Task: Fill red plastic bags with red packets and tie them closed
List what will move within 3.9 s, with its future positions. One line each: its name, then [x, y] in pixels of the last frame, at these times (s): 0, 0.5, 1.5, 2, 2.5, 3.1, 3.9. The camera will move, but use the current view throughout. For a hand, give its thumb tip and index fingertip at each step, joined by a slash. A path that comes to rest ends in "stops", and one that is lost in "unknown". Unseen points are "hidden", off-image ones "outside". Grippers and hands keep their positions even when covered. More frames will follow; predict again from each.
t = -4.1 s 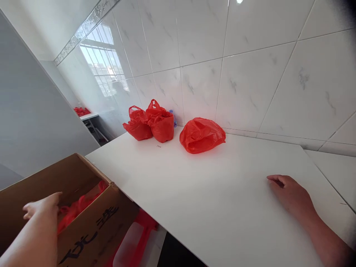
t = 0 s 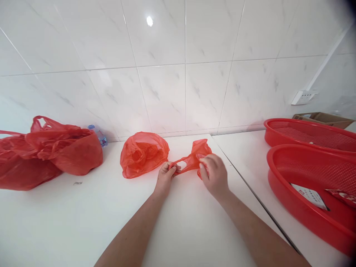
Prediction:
red plastic bag with handles: [197, 156] [197, 158] [187, 169] [192, 171] [195, 169] [191, 174] [193, 174]
left hand: [175, 167]/[176, 167] [165, 161]/[168, 163] [180, 173]/[177, 169] [191, 181]/[185, 184] unknown
right hand: [206, 163]/[204, 158] [210, 162]/[212, 164] [199, 167]/[198, 172] [198, 167]/[196, 171] [202, 167]/[200, 169] [199, 165]/[196, 165] [201, 169]/[200, 168]

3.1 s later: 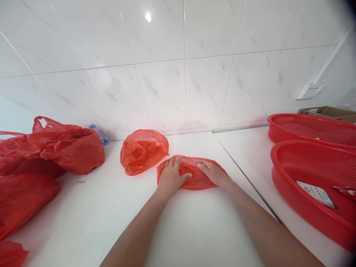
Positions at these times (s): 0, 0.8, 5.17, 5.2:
white packet with green edge: [316, 194] [316, 194] [285, 150] [276, 148]
left hand: [188, 176]/[182, 158] [200, 186]/[201, 177] [163, 169]/[159, 162] [163, 169]/[160, 162]
right hand: [200, 163]/[197, 164] [202, 167]/[201, 166] [280, 152]/[279, 149] [273, 153]/[269, 148]

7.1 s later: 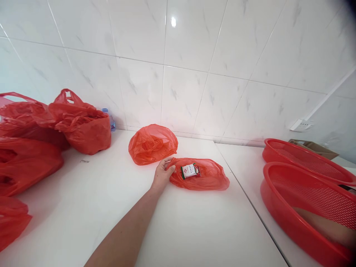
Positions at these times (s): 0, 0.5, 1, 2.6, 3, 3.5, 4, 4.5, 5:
red plastic bag with handles: [199, 175] [199, 175] [199, 176] [199, 175] [198, 175] [197, 174] [207, 157] [199, 156] [200, 163]
small red packet: hidden hidden [227, 167] [206, 175] [206, 175] [206, 175] hidden hidden hidden
left hand: [176, 165]/[173, 159] [176, 165]/[173, 158] [176, 166]/[173, 158] [179, 167]/[175, 159] [178, 167]/[175, 158] [175, 165]/[173, 158] [179, 123]/[175, 116] [169, 152]/[157, 138] [188, 156]/[186, 153]

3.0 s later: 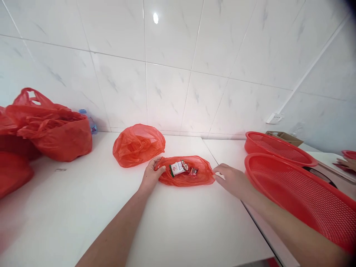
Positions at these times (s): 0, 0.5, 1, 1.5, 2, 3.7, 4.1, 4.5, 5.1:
red plastic bag with handles: [186, 171] [185, 171] [191, 153] [184, 153] [186, 160] [187, 176] [187, 179] stops
left hand: [166, 166]/[162, 158] [163, 164]/[160, 157] [163, 122]/[159, 115] [155, 151]/[141, 138] [175, 154]/[173, 151] [177, 155]/[173, 160] [183, 161]/[181, 163] [184, 163]/[183, 162] [178, 156]/[182, 167]
right hand: [217, 174]/[215, 173] [212, 169]/[212, 173] [230, 128]/[229, 131] [213, 154]/[216, 143] [199, 150]/[195, 148] [187, 153]/[183, 152] [182, 162]/[176, 151] [180, 162]/[180, 163] [185, 156]/[183, 166]

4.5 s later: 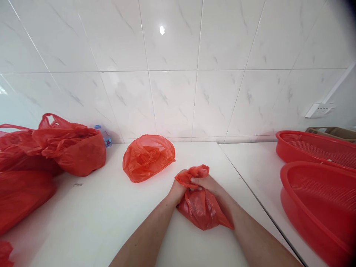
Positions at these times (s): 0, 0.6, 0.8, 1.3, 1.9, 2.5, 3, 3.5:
red plastic bag with handles: [201, 204] [201, 204] [201, 202] [198, 201] [200, 202] [201, 199] [199, 180] [202, 180]
left hand: [195, 179]/[195, 177] [187, 171]/[193, 184] [186, 169]/[192, 177] [185, 171]/[190, 169] [193, 176]/[196, 172] [179, 170]/[179, 170] [166, 168]/[166, 169] [191, 178]/[176, 159]
right hand: [190, 178]/[191, 179] [196, 171]/[194, 183] [206, 165]/[193, 173] [191, 180]/[190, 170] [195, 179]/[193, 174] [212, 167]/[212, 164] [226, 166]/[230, 163] [211, 166]/[209, 163]

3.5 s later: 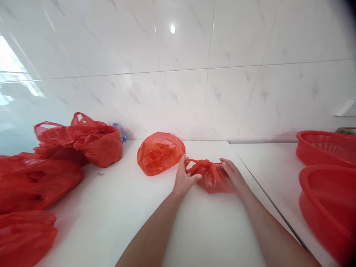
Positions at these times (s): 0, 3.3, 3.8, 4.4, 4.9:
red plastic bag with handles: [211, 177] [118, 210] stops
bunch of crumpled red plastic bags: hidden hidden hidden [124, 137] [139, 134]
right hand: [221, 164]/[219, 161] [208, 172]/[207, 169] stops

